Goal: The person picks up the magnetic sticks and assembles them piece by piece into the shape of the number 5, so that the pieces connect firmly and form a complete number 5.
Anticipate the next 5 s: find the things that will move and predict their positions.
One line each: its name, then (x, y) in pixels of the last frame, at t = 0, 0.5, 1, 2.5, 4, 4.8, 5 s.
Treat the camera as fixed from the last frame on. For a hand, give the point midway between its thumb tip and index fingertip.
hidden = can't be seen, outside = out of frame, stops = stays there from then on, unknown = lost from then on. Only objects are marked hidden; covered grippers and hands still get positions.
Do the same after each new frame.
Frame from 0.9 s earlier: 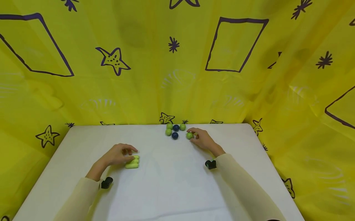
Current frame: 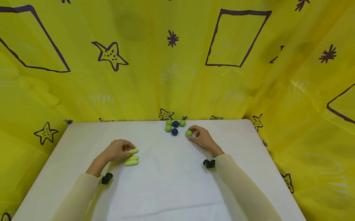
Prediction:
green magnetic ball: (189, 133) (189, 137) (188, 141) (185, 145) stops
light green magnetic stick: (133, 151) (133, 151) (139, 148) (172, 146) (176, 145) stops
left hand: (135, 152) (136, 152) (142, 150) (176, 147) (178, 142) (171, 128) (172, 129)
right hand: (191, 134) (191, 138) (190, 141) (186, 145) stops

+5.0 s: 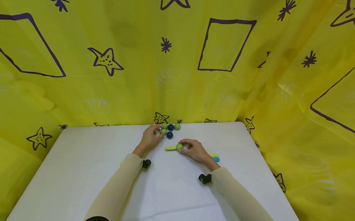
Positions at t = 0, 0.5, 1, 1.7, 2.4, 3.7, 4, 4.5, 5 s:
green magnetic ball: (163, 131) (163, 131) (162, 132) (160, 134) (160, 142) (162, 147) (162, 147) (159, 144) (159, 142)
left hand: (167, 132) (167, 132) (165, 133) (163, 134) (163, 143) (165, 148) (165, 148) (162, 145) (162, 143)

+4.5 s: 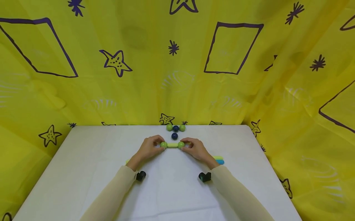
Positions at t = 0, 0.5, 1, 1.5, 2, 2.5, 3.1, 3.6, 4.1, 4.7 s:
light green magnetic stick: hidden hidden hidden (132, 161) (132, 161) (133, 161) (133, 158) (136, 155) (143, 153) (159, 154)
left hand: (167, 146) (167, 144) (165, 144) (152, 149) (140, 155) (138, 159) (138, 160) (140, 156) (148, 153) (163, 154)

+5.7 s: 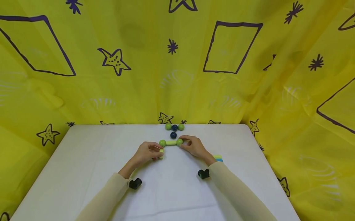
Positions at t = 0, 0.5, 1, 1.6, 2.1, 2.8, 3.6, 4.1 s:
left hand: (165, 152) (166, 151) (166, 152) (168, 153) (168, 153) (166, 150) (173, 134) (177, 134)

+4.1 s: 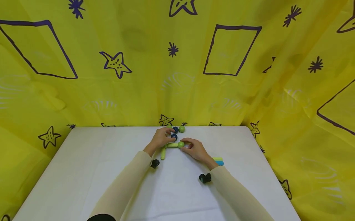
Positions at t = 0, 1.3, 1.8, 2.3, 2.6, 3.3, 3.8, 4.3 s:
dark blue magnetic ball: (174, 137) (169, 135) (164, 139) (160, 146) (159, 149) (161, 156) stops
left hand: (178, 136) (173, 136) (167, 140) (164, 147) (163, 151) (165, 157) stops

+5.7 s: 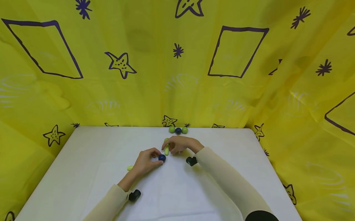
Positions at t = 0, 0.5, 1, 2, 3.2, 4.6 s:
right hand: (170, 152) (170, 154) (169, 151) (170, 151) (171, 151) (215, 156)

